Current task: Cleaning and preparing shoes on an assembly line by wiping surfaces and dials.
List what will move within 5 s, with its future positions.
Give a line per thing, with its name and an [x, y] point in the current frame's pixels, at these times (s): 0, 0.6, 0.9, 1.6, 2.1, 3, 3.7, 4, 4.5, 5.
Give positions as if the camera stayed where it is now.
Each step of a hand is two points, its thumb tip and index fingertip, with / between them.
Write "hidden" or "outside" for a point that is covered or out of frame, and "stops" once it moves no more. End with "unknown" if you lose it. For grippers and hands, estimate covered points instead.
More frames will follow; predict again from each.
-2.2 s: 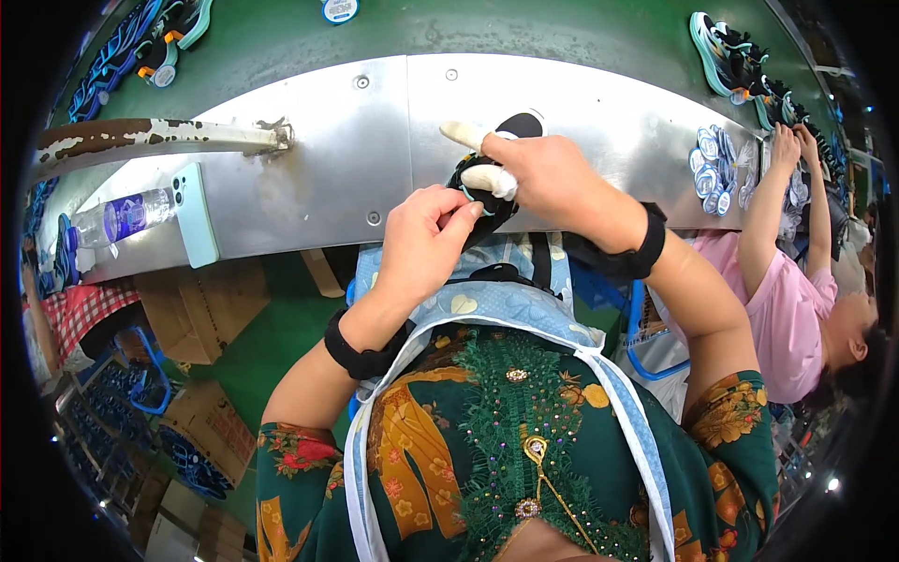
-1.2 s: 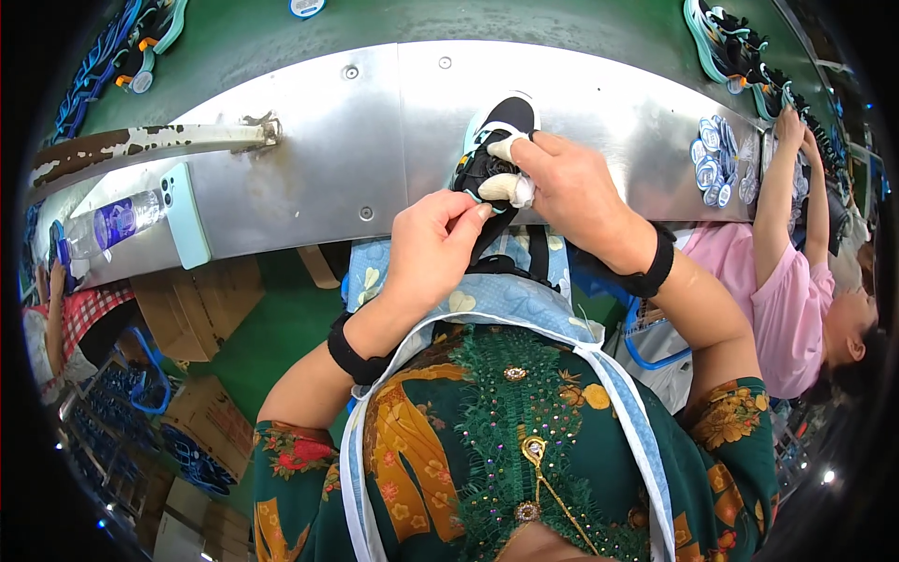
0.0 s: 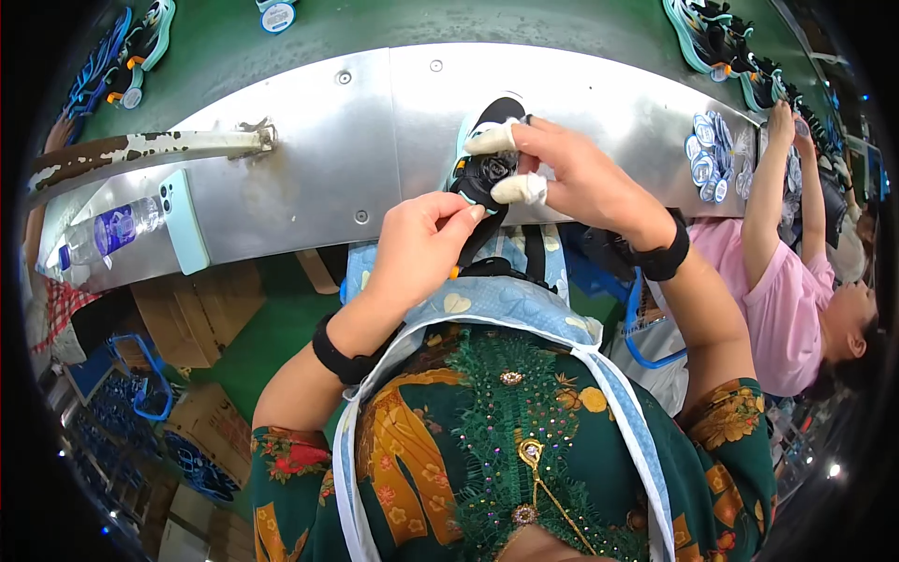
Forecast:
black and mint sneaker: [487, 171] [475, 151] [470, 138] [472, 166] [401, 6] outside stops
black and mint sneaker: [701, 35] [701, 35] [701, 35] [701, 35] [701, 35] [661, 15] [496, 206] [505, 204] [511, 243] [472, 188]
left hand: [472, 205]/[466, 214] [476, 208]/[470, 232] [473, 210]/[464, 237] [478, 210]/[467, 227] [388, 81]/[383, 65] [472, 129]/[472, 112] [446, 176]/[452, 154] [455, 174]/[457, 158] [467, 213]/[464, 231] [471, 225]/[466, 225]
right hand: [506, 171]/[504, 147] [490, 201]/[474, 173] [511, 199]/[485, 166] [492, 184]/[478, 147] [591, 123]/[585, 108] [644, 54]/[650, 49] [506, 197]/[467, 142] [512, 221]/[483, 172] [511, 212]/[469, 179] [494, 205]/[481, 169]

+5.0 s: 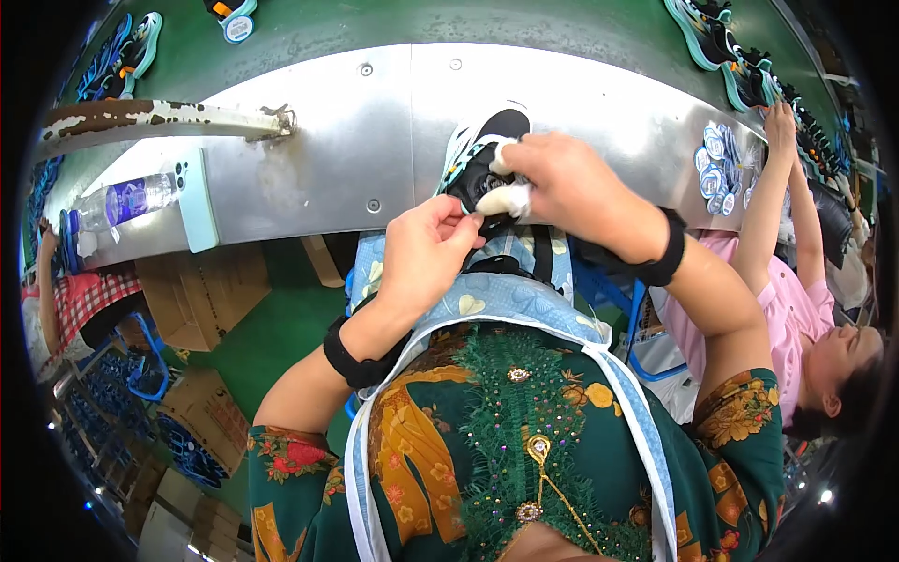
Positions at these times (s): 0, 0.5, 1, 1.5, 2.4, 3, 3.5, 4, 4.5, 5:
black and mint sneaker: [485, 171] [484, 167] [485, 168] [492, 167] [496, 192] [486, 190] [493, 194] [496, 187] stops
left hand: [478, 218]/[473, 219] [478, 212]/[472, 218] [480, 214]/[476, 216] [482, 212]/[477, 214] [507, 198]/[482, 177] [462, 190]/[451, 181] [478, 223]/[486, 232] [482, 223]/[488, 237] [478, 217]/[488, 227] [478, 224]/[473, 228]
right hand: [502, 200]/[491, 165] [497, 206]/[502, 173] [500, 188]/[506, 167] [497, 187]/[512, 171] [494, 113]/[494, 95] [492, 115]/[496, 101] [492, 224]/[482, 200] [516, 221]/[493, 176] [535, 159]/[537, 152] [485, 114]/[492, 97]

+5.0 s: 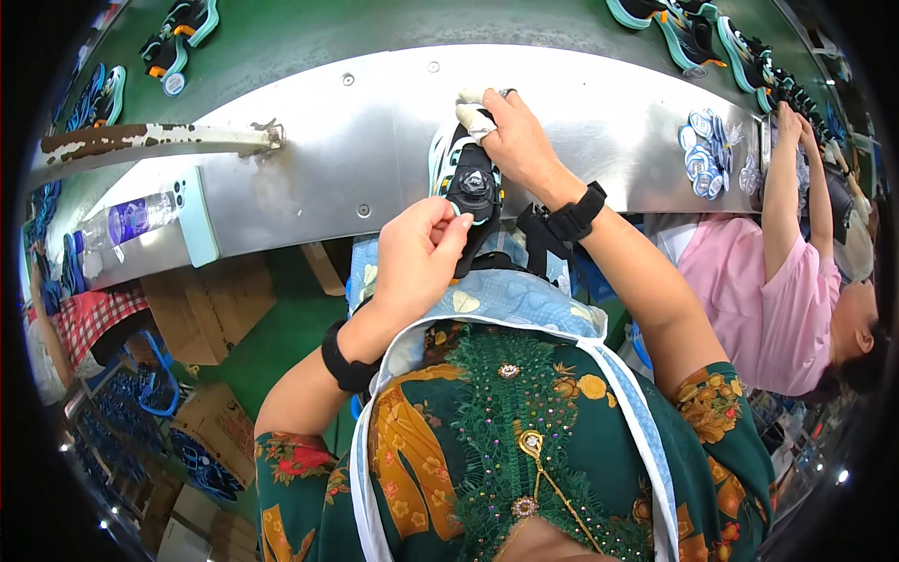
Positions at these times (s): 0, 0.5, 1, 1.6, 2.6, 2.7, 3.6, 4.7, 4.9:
black and mint sneaker: [468, 183] [432, 17] outside outside outside stops
black and mint sneaker: [636, 11] outside [543, 40] [506, 99] [502, 146] [506, 154] [510, 136] [527, 143] [528, 143]
left hand: [461, 222]/[457, 227] [414, 82]/[409, 59] outside outside [495, 152]/[499, 174] [500, 153]/[498, 175] [507, 173]/[514, 185] [520, 192]/[518, 201] [514, 194]/[515, 199]
right hand: [463, 117]/[470, 101] [649, 33]/[653, 11] [525, 130]/[546, 115] [479, 203]/[506, 185] [532, 165]/[504, 126] [527, 170]/[494, 129] [529, 136]/[504, 99] [540, 177]/[507, 135] [548, 191]/[517, 143]

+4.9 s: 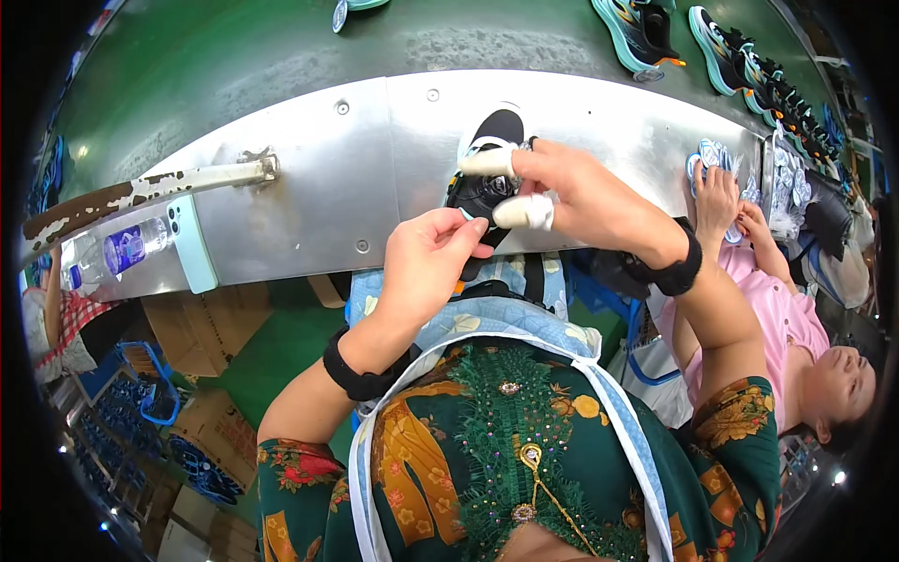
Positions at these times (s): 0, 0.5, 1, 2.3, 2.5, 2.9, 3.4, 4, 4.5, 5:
black and mint sneaker: [487, 177] [479, 180] [460, 191] [463, 179] [452, 167] outside [261, 42] stops
black and mint sneaker: [636, 35] [636, 35] [636, 35] [636, 35] [636, 35] [599, 18] [486, 210] [494, 224] [484, 203] [480, 203]
left hand: [481, 223]/[484, 225] [485, 225]/[491, 229] [485, 227]/[490, 233] [488, 235]/[483, 233] [455, 269]/[459, 242] outside [461, 239]/[466, 175] [456, 247]/[446, 207] [482, 252]/[492, 244] [490, 261]/[486, 254]
right hand: [514, 220]/[481, 173] [501, 194]/[498, 170] [500, 207]/[482, 176] [538, 218]/[486, 181] [593, 70]/[596, 26] [612, 66]/[621, 50] [517, 335]/[503, 304] [528, 229]/[494, 212] [511, 221]/[480, 192] [527, 243]/[476, 213]

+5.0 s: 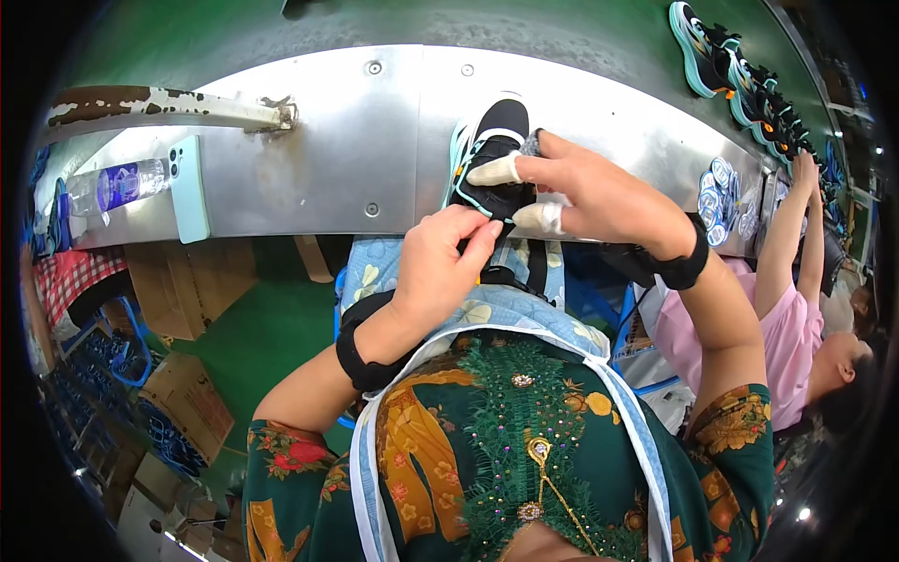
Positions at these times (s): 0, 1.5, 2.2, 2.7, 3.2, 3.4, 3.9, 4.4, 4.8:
black and mint sneaker: [490, 169] [510, 194] [512, 194] [507, 194] [505, 209] [511, 208] [504, 213] [510, 218] [518, 216]
left hand: [491, 229]/[487, 223] [491, 242]/[480, 243] [493, 236]/[485, 239] [492, 236]/[482, 240] [481, 219]/[467, 206] [526, 214]/[511, 187] [503, 266]/[492, 170] [515, 248]/[494, 165] [519, 240]/[502, 159]
right hand: [531, 214]/[486, 177] [515, 222]/[513, 192] [511, 209]/[517, 183] [514, 211]/[531, 192] [551, 179]/[555, 143] [525, 164]/[537, 121] [525, 205]/[519, 169] [525, 239]/[516, 207] [516, 219]/[540, 202]

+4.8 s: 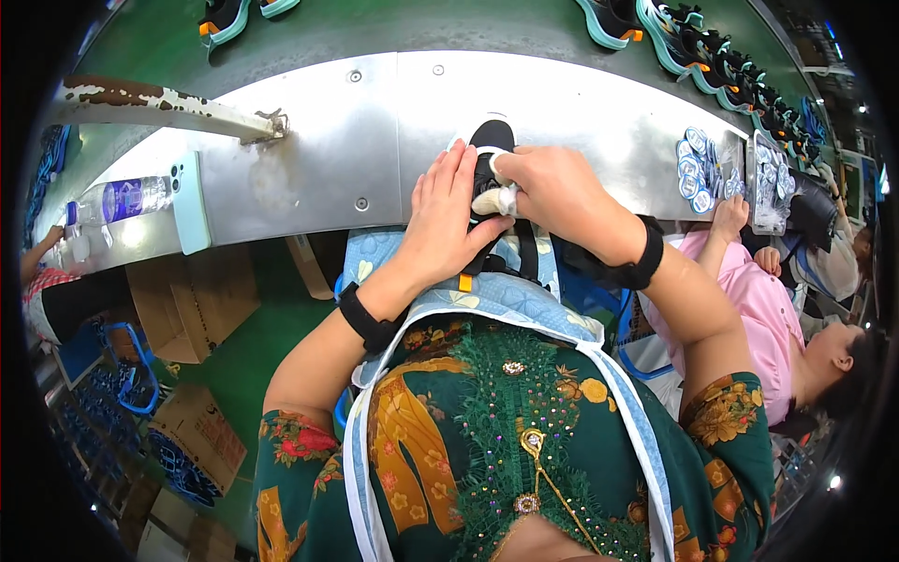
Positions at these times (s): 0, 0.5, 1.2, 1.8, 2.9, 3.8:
black and mint sneaker: [486, 191] [476, 166] outside stops
black and mint sneaker: [608, 21] [597, 0] [516, 99] [487, 194] [495, 188] [510, 194]
left hand: [496, 222]/[470, 148] [445, 235]/[455, 207] [385, 78]/[378, 55] [437, 184]/[435, 173] [475, 210]/[470, 218] [480, 211]/[472, 221]
right hand: [488, 198]/[509, 181] [612, 42]/[623, 16] [497, 205]/[506, 184] [505, 200]/[483, 165] [490, 188]/[489, 156] [495, 192]/[503, 167]

